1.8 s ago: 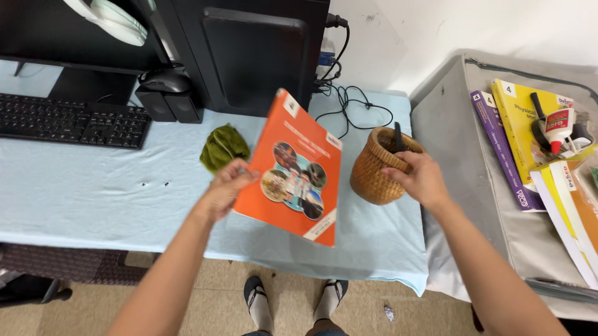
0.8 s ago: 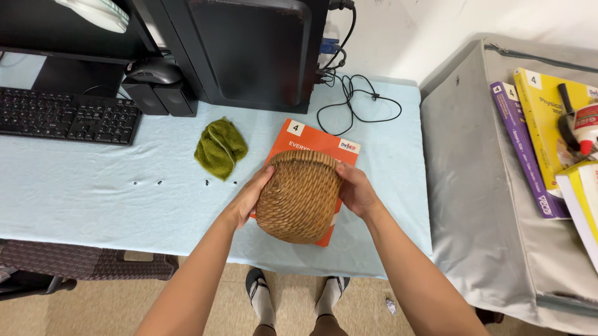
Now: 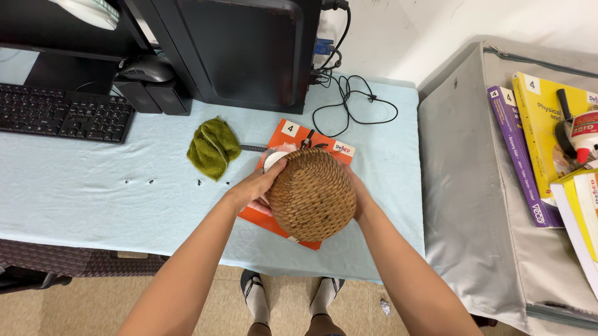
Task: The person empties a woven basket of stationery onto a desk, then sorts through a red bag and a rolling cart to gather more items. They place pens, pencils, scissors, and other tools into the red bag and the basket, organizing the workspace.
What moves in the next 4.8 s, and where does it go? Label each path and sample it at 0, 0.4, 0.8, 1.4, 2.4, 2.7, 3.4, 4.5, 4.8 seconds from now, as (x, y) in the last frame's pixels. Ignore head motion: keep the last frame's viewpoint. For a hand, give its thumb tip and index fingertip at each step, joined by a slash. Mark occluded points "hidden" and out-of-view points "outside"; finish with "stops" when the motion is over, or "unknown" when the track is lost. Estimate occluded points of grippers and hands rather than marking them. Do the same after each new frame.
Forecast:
woven basket: (311, 194) (312, 197) (287, 216) (208, 209) (191, 203) (185, 197) (219, 196) (233, 164) (237, 154)
yellow pencil: hidden hidden hidden hidden hidden (206, 186) hidden (336, 183) (336, 183)
white glue stick: hidden hidden hidden (195, 211) (205, 178) (207, 171) hidden (374, 148) (374, 148)
left hand: (285, 158)/(276, 168) (275, 161)/(273, 189) (247, 165)/(261, 163) (181, 188)/(192, 172) (171, 188)/(183, 164) (162, 171)/(161, 153) (199, 173)/(196, 147) (186, 160)/(212, 162) (190, 145)/(204, 147)
right hand: (339, 160)/(320, 160) (337, 169)/(323, 174) (333, 171)/(311, 181) (205, 229)/(212, 207) (206, 203)/(211, 197) (205, 193)/(204, 186) (312, 174)/(305, 152) (259, 193)/(265, 187) (234, 172)/(235, 165)

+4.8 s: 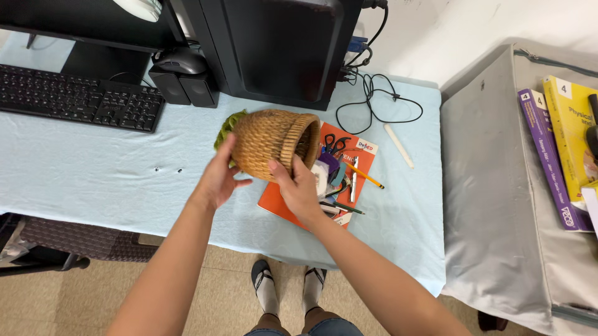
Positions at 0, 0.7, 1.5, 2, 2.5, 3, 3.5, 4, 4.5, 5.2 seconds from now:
woven basket: (275, 146) (278, 138) (312, 126) (287, 112) (229, 130) (193, 123) stops
green cloth: (229, 128) (229, 128) (229, 128) (229, 128) (176, 147) (166, 145) stops
dark red bag with black strap: hidden hidden hidden hidden hidden outside outside outside outside (56, 155)
left hand: (229, 135)/(237, 138) (229, 124)/(239, 124) (223, 153)/(244, 158) (239, 158)/(228, 158) (161, 139)/(165, 147) (90, 117)/(114, 124) outside outside outside outside/(5, 176)
right hand: (271, 163)/(270, 157) (328, 139)/(311, 132) (356, 154)/(327, 133) (332, 114)/(314, 107) (216, 166)/(230, 154) (137, 129)/(149, 98) outside outside outside (73, 164)/(87, 154)

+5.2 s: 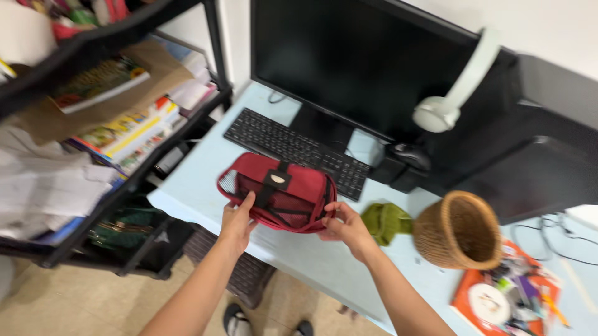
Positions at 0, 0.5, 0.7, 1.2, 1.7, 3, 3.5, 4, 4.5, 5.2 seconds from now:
dark red bag with black strap: (278, 193) (283, 205) stops
red zippered cosmetics pouch: (84, 12) (84, 12) (84, 12) (84, 12) (84, 12) (132, 25) outside stops
mint green case: outside outside outside outside outside outside outside outside (18, 49) outside
white tissue roll: (15, 36) (15, 36) (15, 36) (15, 36) outside (8, 31) outside stops
pale pink tube: hidden hidden hidden hidden hidden hidden (60, 5) outside stops
left hand: (250, 189)/(236, 198) (228, 162)/(191, 154) (179, 141)/(128, 119) outside outside (60, 25)/(67, 34) outside outside outside outside
right hand: (324, 216)/(326, 209) (301, 169)/(307, 154) (233, 131)/(236, 118) (90, 57)/(87, 52) outside/(3, 40) (162, 4)/outside outside outside (13, 64)/outside outside

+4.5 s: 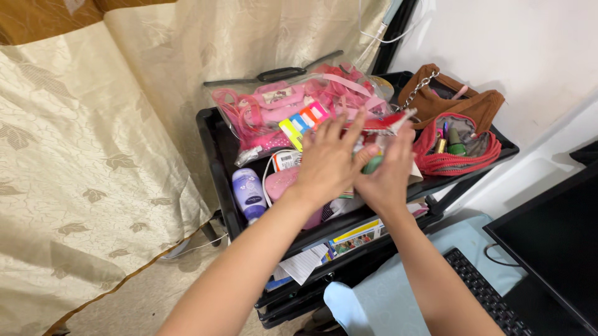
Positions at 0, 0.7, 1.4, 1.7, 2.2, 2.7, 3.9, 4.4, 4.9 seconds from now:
red spiral notebook: (376, 124) (273, 111) (263, 115) stops
mint green case: (372, 164) (354, 170) (370, 178) (378, 182) (378, 182) (378, 182) (378, 182) (378, 182) (361, 168)
white bottle with green label: (344, 170) (344, 170) (344, 170) (344, 170) (344, 170) (344, 170) (344, 170) (344, 170) (333, 162)
left hand: (374, 148)/(360, 107) (247, 121)/(231, 88) (359, 128)/(350, 112) (435, 180)/(423, 150) outside outside (441, 321)/(450, 306) (340, 147)/(345, 139) (334, 143)/(315, 146)
right hand: (348, 161)/(399, 126) (327, 163)/(342, 146) (343, 193)/(355, 168) (426, 226)/(439, 207) outside outside outside (402, 227)/(410, 213) (340, 172)/(354, 151)

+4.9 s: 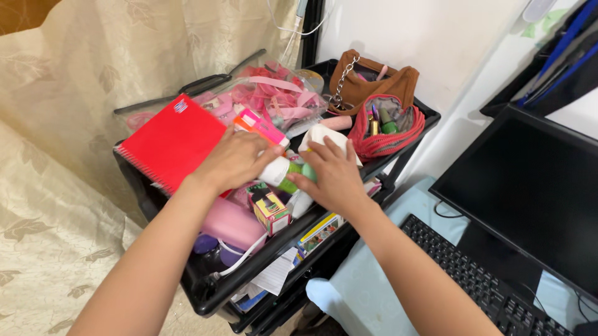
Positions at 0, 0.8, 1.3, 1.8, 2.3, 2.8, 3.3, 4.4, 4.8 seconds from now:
mint green case: (309, 172) (325, 160) (335, 167) (335, 167) hidden hidden hidden hidden hidden
white bottle with green label: (280, 173) (286, 162) (286, 162) (286, 162) hidden hidden hidden hidden hidden
left hand: (279, 151)/(262, 157) (278, 135)/(270, 138) (289, 121)/(290, 111) (393, 239)/(388, 196) outside outside outside outside outside
right hand: (293, 178)/(302, 152) (295, 171)/(315, 145) (318, 166)/(334, 138) (410, 243)/(417, 230) outside outside outside outside outside

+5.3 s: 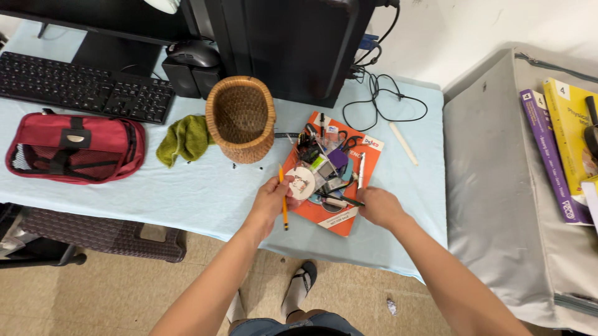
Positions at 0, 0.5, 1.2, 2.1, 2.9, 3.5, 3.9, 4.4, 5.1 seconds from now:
yellow pencil: (283, 198) (295, 192) (272, 195) (283, 195) (246, 185) (246, 185) (246, 185) (246, 185) hidden
green pencil: (351, 201) (304, 195) (270, 185) (278, 186) (248, 191) (248, 191) (248, 191) hidden hidden
purple fine-tooth comb: (336, 160) (336, 160) (336, 160) (336, 160) (336, 160) (336, 155) (334, 166) (277, 192) (239, 180)
thin black pen: hidden hidden (334, 197) (333, 200) (319, 178) (297, 169) (312, 161) (263, 178) (236, 174)
left hand: (286, 182)/(295, 181) (305, 178)/(309, 187) (281, 184)/(285, 177) (287, 184)/(291, 181) (314, 181)/(300, 170) (299, 174)/(301, 163) (319, 164)/(319, 150) (273, 173)/(274, 181) (249, 183)/(252, 176)
right hand: (363, 209)/(363, 201) (309, 200)/(311, 193) (363, 189)/(364, 182) (349, 211)/(347, 196) (328, 195)/(329, 187) (339, 153)/(345, 159) (338, 158)/(341, 157) (313, 153)/(310, 148) (295, 149)/(299, 139)

